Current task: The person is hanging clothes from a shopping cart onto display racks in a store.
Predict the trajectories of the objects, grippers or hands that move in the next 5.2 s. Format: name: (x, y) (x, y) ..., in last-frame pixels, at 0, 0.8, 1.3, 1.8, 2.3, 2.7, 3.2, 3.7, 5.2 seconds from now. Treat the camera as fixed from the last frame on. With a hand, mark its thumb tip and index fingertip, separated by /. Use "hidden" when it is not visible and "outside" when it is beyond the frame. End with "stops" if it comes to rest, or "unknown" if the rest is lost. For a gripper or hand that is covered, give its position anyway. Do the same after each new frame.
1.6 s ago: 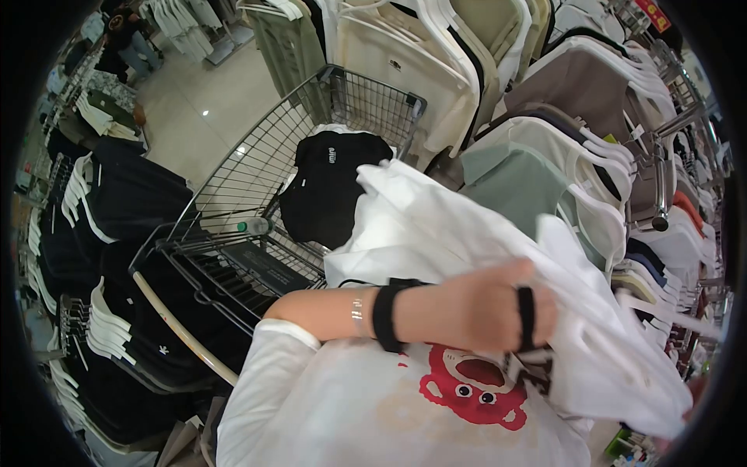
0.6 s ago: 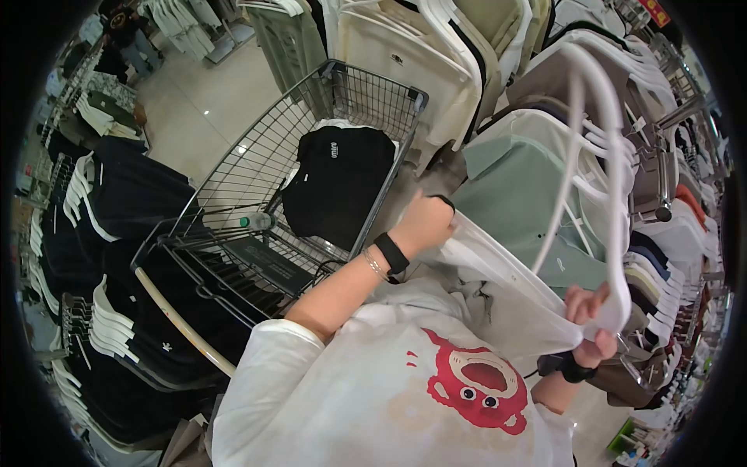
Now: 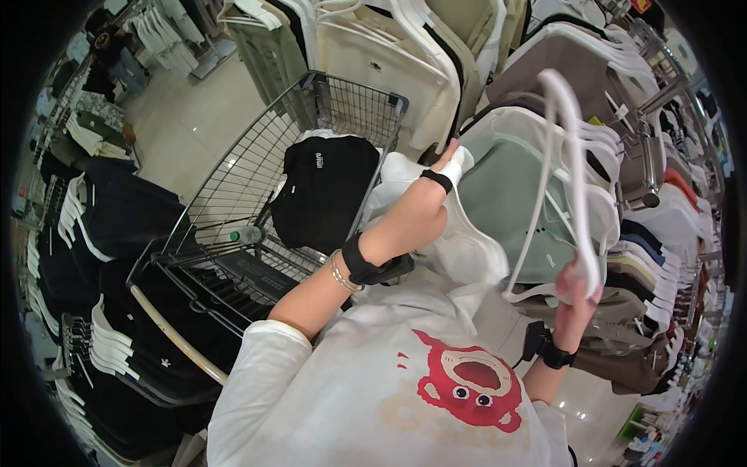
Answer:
white T-shirt with black lettering: (455, 245) (377, 213) (419, 255) (452, 238) (506, 264) (523, 256) (531, 223) (526, 212) (527, 220)
white plastic hanger: (580, 239) (443, 214) (464, 230) (516, 206) (590, 222) (593, 201) (591, 188) (587, 170) (580, 164)
left hand: (430, 203)/(463, 149) (322, 141)/(332, 102) (395, 232)/(407, 210) (409, 177)/(409, 161) (549, 202)/(542, 179) (558, 183)/(552, 167) (565, 162)/(563, 147) (557, 152)/(551, 137) (564, 141)/(559, 113)
right hand: (580, 280)/(576, 251) (470, 241)/(460, 224) (470, 246)/(473, 222) (552, 250)/(562, 231) (600, 283)/(608, 291) (603, 260)/(612, 246) (613, 239)/(620, 226) (612, 218)/(625, 209) (616, 222)/(621, 211)

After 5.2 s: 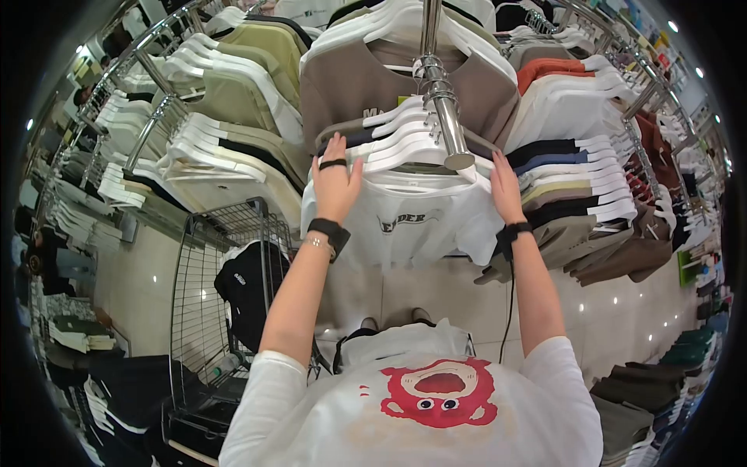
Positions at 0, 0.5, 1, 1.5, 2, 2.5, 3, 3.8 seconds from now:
black T-shirt with small white logo: (247, 290) (247, 290) (247, 290) (247, 290) (247, 290) (247, 290) (247, 290) (274, 312)
metal shopping cart: (224, 321) (224, 321) (224, 321) (224, 321) (224, 321) (284, 364) (281, 368) (252, 358)
left hand: (360, 162)/(341, 139) (379, 204)/(350, 172) (318, 430)/(288, 435) (305, 434)/(309, 445) (333, 453)/(311, 458) (333, 450)/(299, 460) (309, 440)/(281, 451) (293, 425)/(273, 433)
right hand: (491, 173)/(492, 156) (494, 201)/(496, 173) (463, 280)/(456, 254) (428, 308)/(413, 287) (298, 293)/(304, 269) (305, 282)/(308, 261) (286, 295)/(284, 258) (218, 293)/(221, 287)

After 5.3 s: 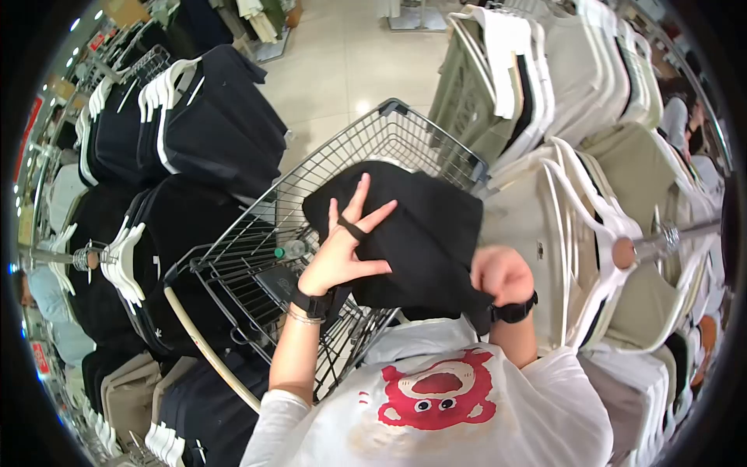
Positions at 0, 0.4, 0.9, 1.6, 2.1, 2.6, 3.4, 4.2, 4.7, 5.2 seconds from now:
black T-shirt with small white logo: (414, 239) (499, 367) (511, 380) (506, 373) (555, 406) (520, 350) (506, 320) (489, 268) (492, 299) (501, 291)
white plastic hanger: hidden (594, 244) (594, 244) (594, 244) (594, 244) (594, 244) (594, 244) (605, 256) (582, 344) (590, 356)
left hand: (389, 271)/(391, 209) (466, 317)/(476, 296) (543, 337)/(543, 338) (516, 420)/(567, 394) outside (533, 346)/(550, 341) (508, 296)/(514, 298) (513, 286)/(539, 253) (529, 305)/(553, 279) (537, 299)/(564, 284)
right hand: (499, 308)/(492, 300) (572, 450)/(565, 444) outside/(588, 443) (551, 390)/(563, 372) outside (559, 386)/(574, 380) (570, 365)/(580, 357) (598, 313)/(613, 305) (596, 378)/(602, 361) (600, 380)/(609, 355)

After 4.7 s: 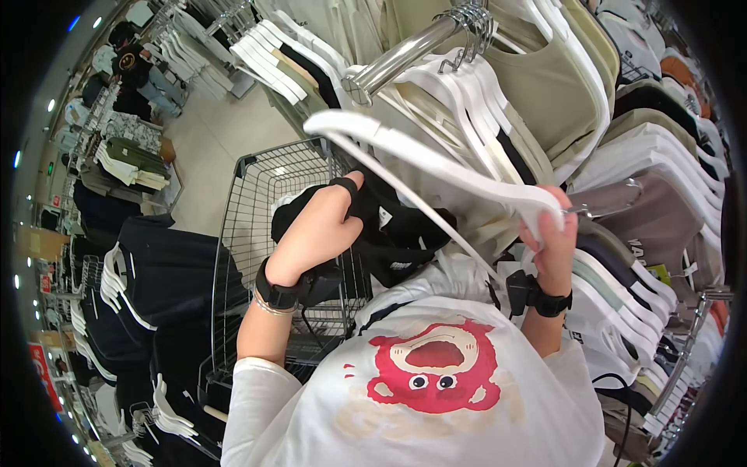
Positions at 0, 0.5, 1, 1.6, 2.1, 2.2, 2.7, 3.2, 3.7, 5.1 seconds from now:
black T-shirt with small white logo: (391, 233) (389, 220) (391, 236) (425, 220) (402, 149) (395, 148) (412, 177) stops
white plastic hanger: (502, 193) (515, 198) (435, 223) (414, 134) (418, 109) stops
black T-shirt with white patch: (292, 219) (292, 219) (292, 219) (292, 219) (292, 219) (292, 219) (292, 219) (292, 219) (292, 219) (309, 256)
white plastic hanger: hidden hidden hidden hidden (449, 101) (449, 101) (454, 108) (459, 100) (595, 231) (252, 328)
left hand: (348, 218)/(359, 177) (340, 209)/(360, 172) (285, 213)/(306, 198) (377, 164)/(370, 135) (441, 182)/(442, 152) (446, 192)/(448, 164) (383, 204)/(379, 180) (352, 276)/(350, 258) (300, 290)/(295, 268) (287, 354)/(301, 360)
right hand: (539, 210)/(535, 186) (534, 209)/(523, 174) (447, 236)/(446, 220) (416, 138)/(428, 122) (450, 175)/(457, 144) (457, 193)/(463, 165) (482, 175)/(487, 154) (471, 142)/(478, 135) (654, 309)/(665, 291) (276, 245)/(274, 232)

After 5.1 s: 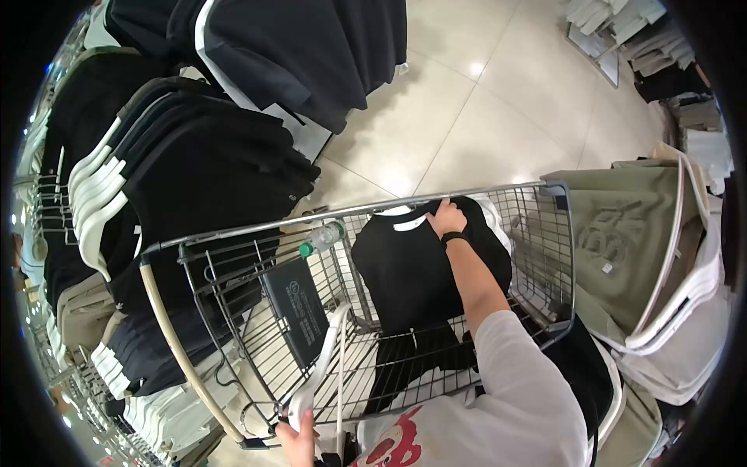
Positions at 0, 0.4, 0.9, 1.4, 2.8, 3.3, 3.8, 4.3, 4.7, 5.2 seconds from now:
black T-shirt with white patch: (420, 266) (421, 269) (427, 279) (461, 464) outside outside outside outside outside (519, 404)
white plastic hanger: (313, 385) (342, 360) (355, 445) outside hidden outside outside hidden hidden outside
left hand: (303, 409)/(305, 418) (330, 397)/(329, 408) (337, 417)/(330, 402) outside outside outside outside outside outside outside
right hand: (428, 215)/(445, 206) (438, 208)/(442, 212) (493, 243)/(489, 238) outside unknown

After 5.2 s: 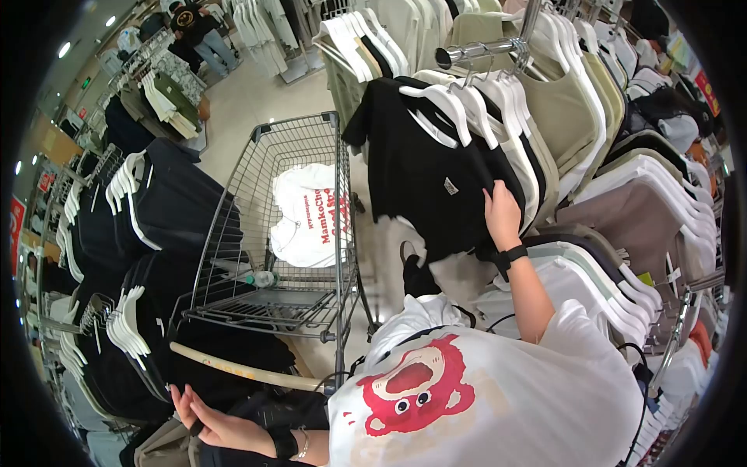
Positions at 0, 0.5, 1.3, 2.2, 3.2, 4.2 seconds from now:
white plastic hanger: (446, 105) (431, 105) (431, 105) hidden hidden hidden
metal shopping cart: (280, 245) (280, 245) (277, 260) (272, 214) (247, 204) (251, 174)
left hand: (189, 406)/(189, 393) outside (262, 337)/(255, 335) (279, 220)/(272, 225) (210, 206)/(208, 209) (179, 164)/(175, 163)
right hand: (484, 190)/(494, 186) (459, 301)/(461, 295) (325, 229)/(324, 228) (315, 159)/(315, 162) (277, 174)/(280, 175) (258, 173)/(257, 175)

